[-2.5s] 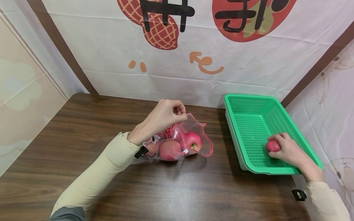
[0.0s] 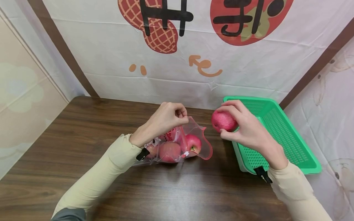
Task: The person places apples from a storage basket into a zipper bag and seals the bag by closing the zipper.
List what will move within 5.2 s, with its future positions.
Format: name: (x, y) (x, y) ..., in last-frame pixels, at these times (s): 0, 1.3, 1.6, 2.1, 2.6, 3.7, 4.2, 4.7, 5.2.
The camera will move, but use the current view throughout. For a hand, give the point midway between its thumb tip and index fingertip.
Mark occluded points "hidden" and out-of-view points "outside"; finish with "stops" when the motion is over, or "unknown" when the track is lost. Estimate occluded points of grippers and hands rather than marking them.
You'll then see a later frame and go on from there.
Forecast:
red apple: (224, 121) (192, 144) (191, 146) hidden hidden hidden hidden hidden hidden
clear zipper bag of apples: (175, 142) (171, 145) (171, 145) (171, 144) (172, 146) (166, 136) (166, 135) (166, 133) (178, 140)
left hand: (177, 120) (177, 120) (176, 120) (176, 121) (177, 134) (176, 155) (175, 157) (173, 152) (164, 150)
right hand: (212, 122) (180, 145) (181, 150) (178, 155) (178, 154) (178, 155) (179, 156) (177, 150) (179, 144)

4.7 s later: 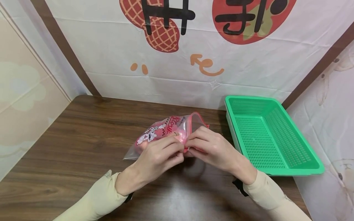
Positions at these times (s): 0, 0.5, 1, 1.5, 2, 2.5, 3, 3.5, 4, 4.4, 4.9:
clear zipper bag of apples: (168, 132) (180, 140) (176, 146) (173, 150) (174, 151) (174, 153) (174, 152) (170, 148) (166, 142) (164, 140) (165, 154)
left hand: (174, 151) (166, 150) (157, 147) (148, 145) (142, 145) (137, 141) (131, 137) (120, 131) (118, 119) (118, 118) (124, 141)
right hand: (179, 150) (180, 144) (181, 139) (184, 136) (189, 135) (194, 133) (204, 133) (213, 128) (208, 120) (206, 120) (211, 141)

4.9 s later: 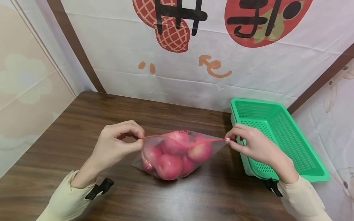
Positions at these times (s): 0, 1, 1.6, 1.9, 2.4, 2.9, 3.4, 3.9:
clear zipper bag of apples: (175, 155) (173, 176) (168, 173) (164, 158) (158, 129) (152, 116) (151, 124) (149, 131)
left hand: (135, 141) (140, 202) (142, 195) (142, 172) (136, 133) (128, 117) (108, 142) (105, 157)
right hand: (220, 143) (206, 196) (191, 189) (183, 172) (173, 141) (173, 127) (177, 140) (174, 153)

